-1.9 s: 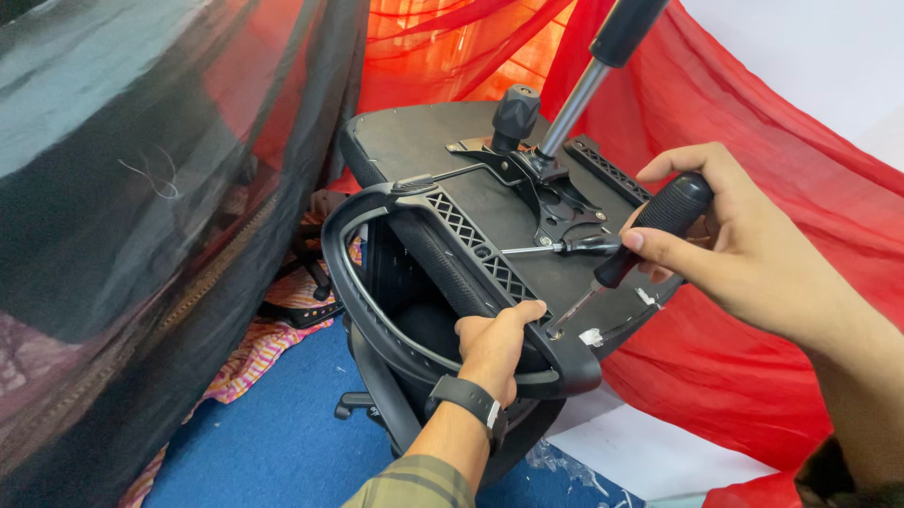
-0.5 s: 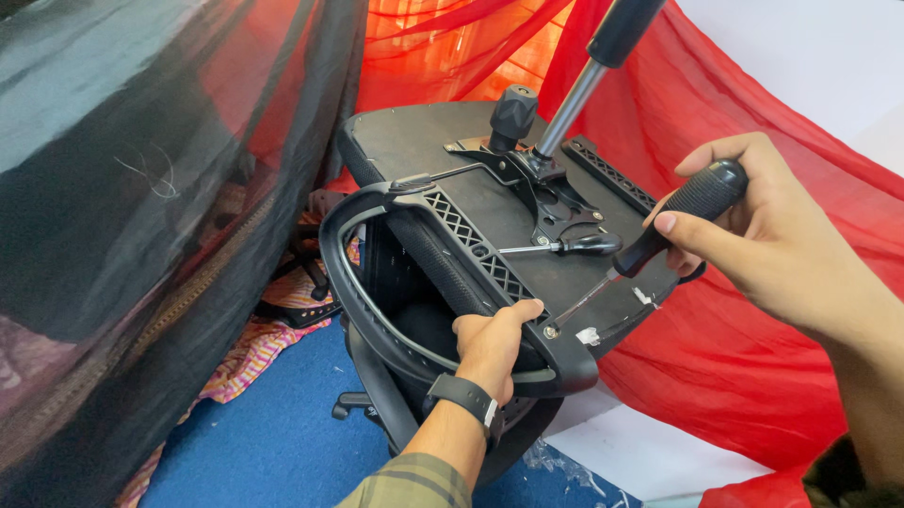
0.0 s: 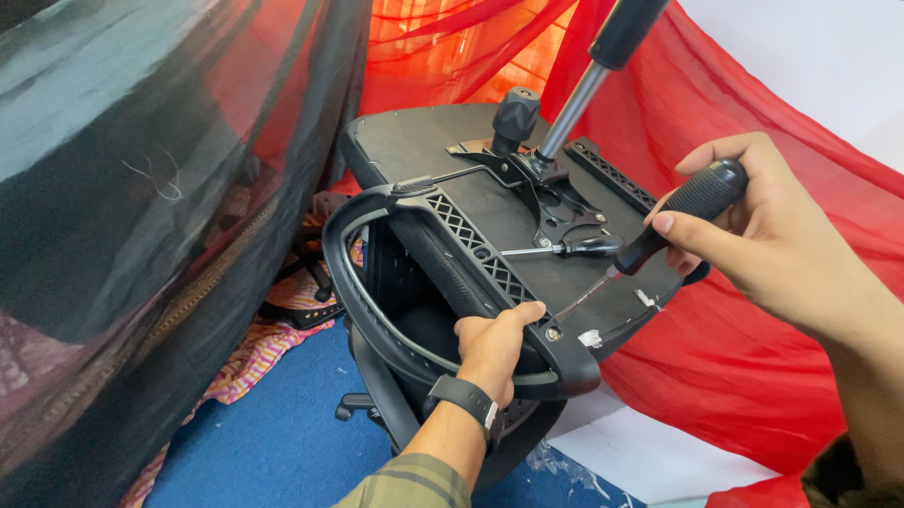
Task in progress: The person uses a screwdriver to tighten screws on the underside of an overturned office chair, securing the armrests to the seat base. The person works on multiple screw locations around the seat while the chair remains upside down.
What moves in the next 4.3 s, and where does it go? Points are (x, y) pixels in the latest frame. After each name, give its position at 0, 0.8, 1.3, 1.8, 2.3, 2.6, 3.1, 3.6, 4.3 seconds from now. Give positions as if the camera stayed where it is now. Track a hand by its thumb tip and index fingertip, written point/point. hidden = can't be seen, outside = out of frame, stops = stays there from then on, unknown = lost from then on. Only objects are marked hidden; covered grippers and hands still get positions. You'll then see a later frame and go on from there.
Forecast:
large black-handled screwdriver: (661, 234) (667, 248) (703, 258) (737, 267) (691, 278) (695, 285) (685, 281) (669, 273) (671, 263)
black office chair: (494, 247) (493, 244) (499, 238) (505, 236) (504, 236) (505, 238) (504, 240) (504, 242) (509, 235)
left hand: (538, 304)/(494, 322) (535, 306)/(499, 322) (539, 307)/(532, 318) stops
right hand: (668, 223)/(690, 173) (672, 231)/(691, 176) (702, 251)/(719, 188) (758, 258)/(780, 216) (706, 274)/(729, 232) (716, 294)/(736, 251) (722, 297)/(721, 267) (708, 291)/(699, 258) (672, 270)/(691, 220)

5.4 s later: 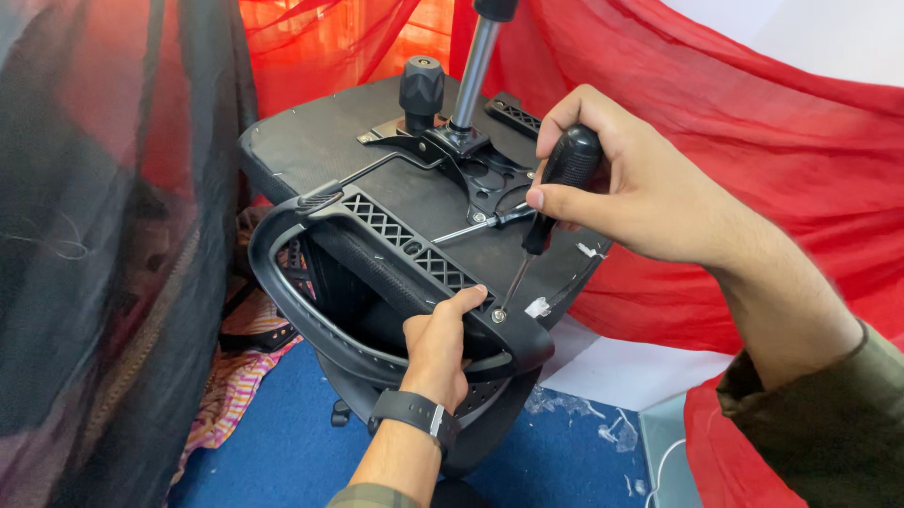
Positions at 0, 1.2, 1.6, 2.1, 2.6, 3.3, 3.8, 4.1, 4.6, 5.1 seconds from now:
large black-handled screwdriver: (548, 212) (556, 214) (562, 216) (561, 215) (567, 216) (585, 221) (570, 223) (568, 224) (563, 226) (562, 227)
right hand: (534, 202)/(549, 155) (552, 206)/(547, 153) (561, 212)/(565, 169) (566, 214)/(564, 171) (582, 216)/(577, 169) (606, 222)/(601, 175) (586, 229)/(585, 183) (563, 225)/(575, 182) (585, 233)/(564, 194) (579, 228)/(560, 192)

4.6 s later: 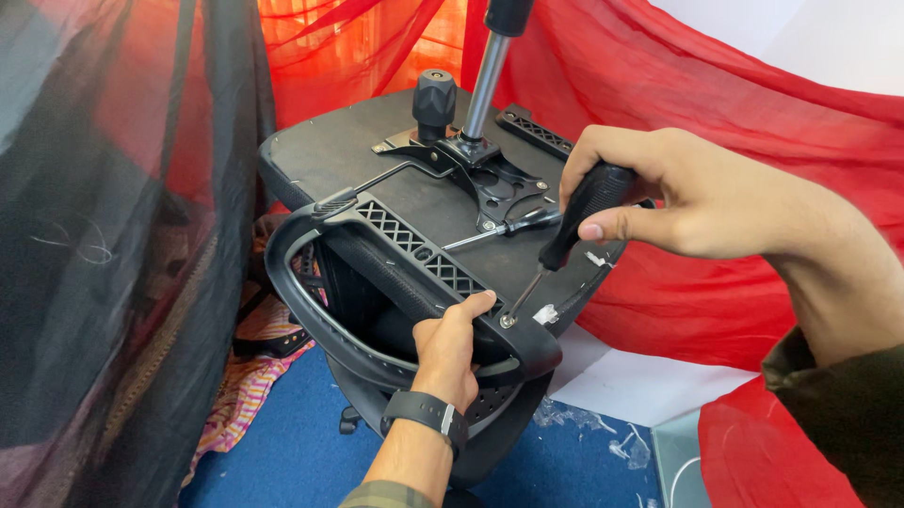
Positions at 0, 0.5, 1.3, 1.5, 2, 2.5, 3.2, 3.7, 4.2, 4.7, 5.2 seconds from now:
large black-handled screwdriver: (571, 230) (569, 231) (568, 229) (569, 232) (572, 230) (577, 232) (573, 229) (558, 228) (547, 222) (544, 224) (537, 224)
silver screw: (507, 320) (506, 321) (507, 319) (510, 321) (509, 318) (508, 315) (504, 313) (501, 312) (493, 315) (490, 320) (487, 321)
right hand: (593, 237)/(572, 199) (587, 232)/(569, 197) (592, 230)/(574, 199) (593, 231)/(571, 202) (592, 222)/(571, 193) (603, 241)/(583, 199) (596, 236)/(582, 201) (563, 213)/(556, 166) (553, 182)/(542, 161) (563, 195)/(544, 165) (553, 184)/(542, 165)

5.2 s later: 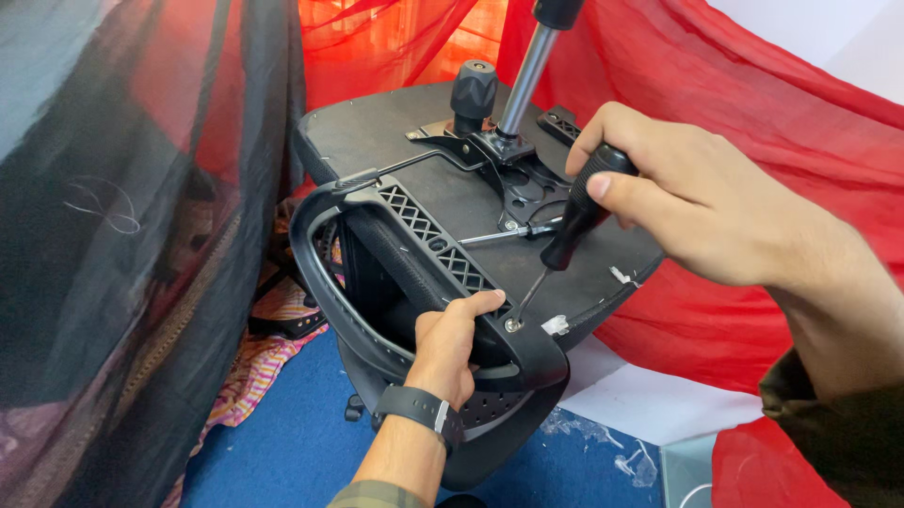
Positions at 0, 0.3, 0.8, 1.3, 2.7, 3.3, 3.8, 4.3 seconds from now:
right hand: (594, 189)/(583, 168) (565, 199)/(584, 170) (569, 191)/(582, 166) (567, 200)/(581, 161) (567, 200)/(569, 172) (556, 200)/(595, 180) (571, 201)/(594, 173) (576, 194)/(596, 169)

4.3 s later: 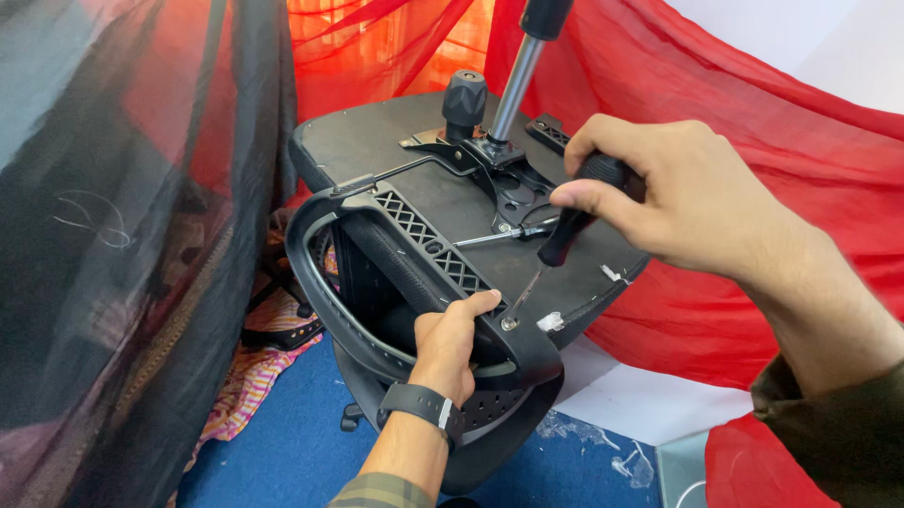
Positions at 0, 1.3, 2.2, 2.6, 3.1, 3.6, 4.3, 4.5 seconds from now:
large black-handled screwdriver: (568, 229) (578, 229) (586, 235) (596, 228) (608, 224) (608, 221) (597, 227) (596, 219)
black office chair: (456, 231) (455, 230) (458, 226) (460, 219) stops
silver screw: (508, 323) (508, 322) (519, 318) (548, 300) (578, 283) (578, 288) (568, 294) (553, 295)
left hand: (492, 295)/(492, 305) (489, 294)/(489, 301) (494, 292)/(490, 302) (483, 297)/(479, 306) (475, 297)/(468, 300) (475, 290)/(472, 292) (479, 292)/(475, 299) (481, 290)/(476, 298)
right hand: (566, 195)/(584, 171) (562, 205)/(610, 192) (591, 214)/(607, 187) (584, 203)/(610, 168) (586, 220)/(609, 177) (590, 238)/(607, 178) (580, 231)/(595, 180) (587, 217)/(596, 162)

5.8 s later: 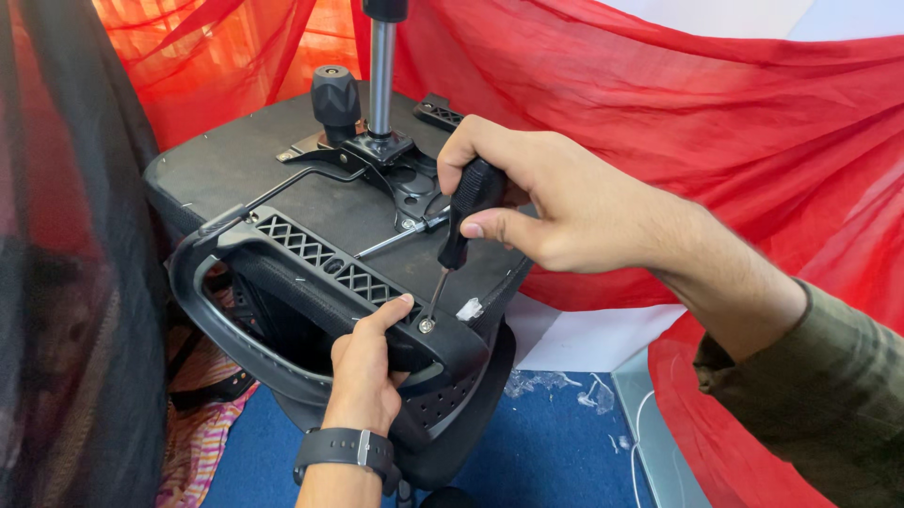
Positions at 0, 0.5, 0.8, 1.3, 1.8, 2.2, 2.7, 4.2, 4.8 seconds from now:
large black-handled screwdriver: (462, 230) (455, 235) (448, 241) (461, 231) (464, 231) (461, 225) (452, 233) (472, 206) (447, 183)
black office chair: (357, 233) (355, 234) (356, 235) (357, 236) (358, 233) (357, 235) (354, 236) (358, 238) (370, 254)
left hand: (404, 300)/(407, 308) (403, 300)/(406, 308) (403, 300)/(407, 308) (404, 300)/(407, 307) (405, 299)/(407, 309) (406, 301)/(408, 310) (405, 300)/(407, 309) (351, 295)/(361, 304) (416, 308)/(433, 322)
right hand: (470, 235)/(454, 185) (461, 241)/(451, 195) (462, 247)/(442, 204) (471, 227)/(453, 184) (452, 234)/(471, 176) (469, 216)/(457, 164) (429, 226)/(483, 177) (487, 201)/(509, 143) (466, 176)/(472, 109)

